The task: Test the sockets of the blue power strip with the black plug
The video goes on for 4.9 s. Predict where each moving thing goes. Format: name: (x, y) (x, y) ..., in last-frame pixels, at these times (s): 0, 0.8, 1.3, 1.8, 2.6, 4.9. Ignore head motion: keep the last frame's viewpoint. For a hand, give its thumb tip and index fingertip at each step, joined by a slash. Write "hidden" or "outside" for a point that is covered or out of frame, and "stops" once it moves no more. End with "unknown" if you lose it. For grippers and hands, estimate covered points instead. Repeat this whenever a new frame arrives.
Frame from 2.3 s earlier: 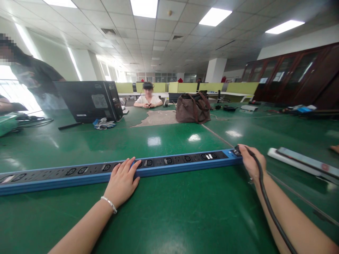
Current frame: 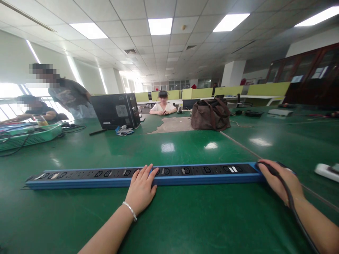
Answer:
black plug with cable: (264, 166) (265, 166) (265, 166) (265, 166) (267, 164) (254, 168)

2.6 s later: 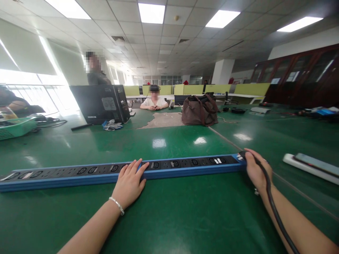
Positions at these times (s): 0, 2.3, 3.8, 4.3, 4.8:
black plug with cable: (246, 155) (236, 159) stops
right hand: (248, 154)/(245, 151) (232, 159)/(230, 154) stops

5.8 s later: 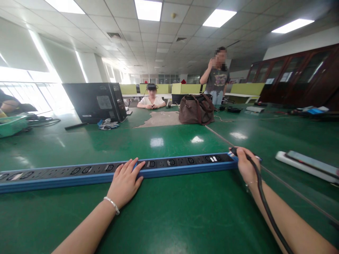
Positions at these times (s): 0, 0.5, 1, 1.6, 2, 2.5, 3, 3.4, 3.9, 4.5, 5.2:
black plug with cable: (237, 152) (206, 157) stops
right hand: (239, 149)/(234, 148) (203, 155)/(201, 152) (200, 155)/(198, 153) stops

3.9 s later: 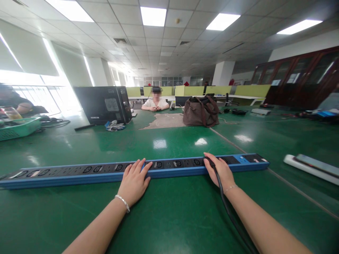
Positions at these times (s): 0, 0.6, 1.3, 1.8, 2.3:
black plug with cable: (209, 161) (210, 161) (210, 161) (211, 161) (236, 154)
right hand: (206, 160)/(203, 154) (206, 158)/(204, 155) (207, 158)/(203, 155) (208, 156)/(205, 154) (238, 150)/(233, 148)

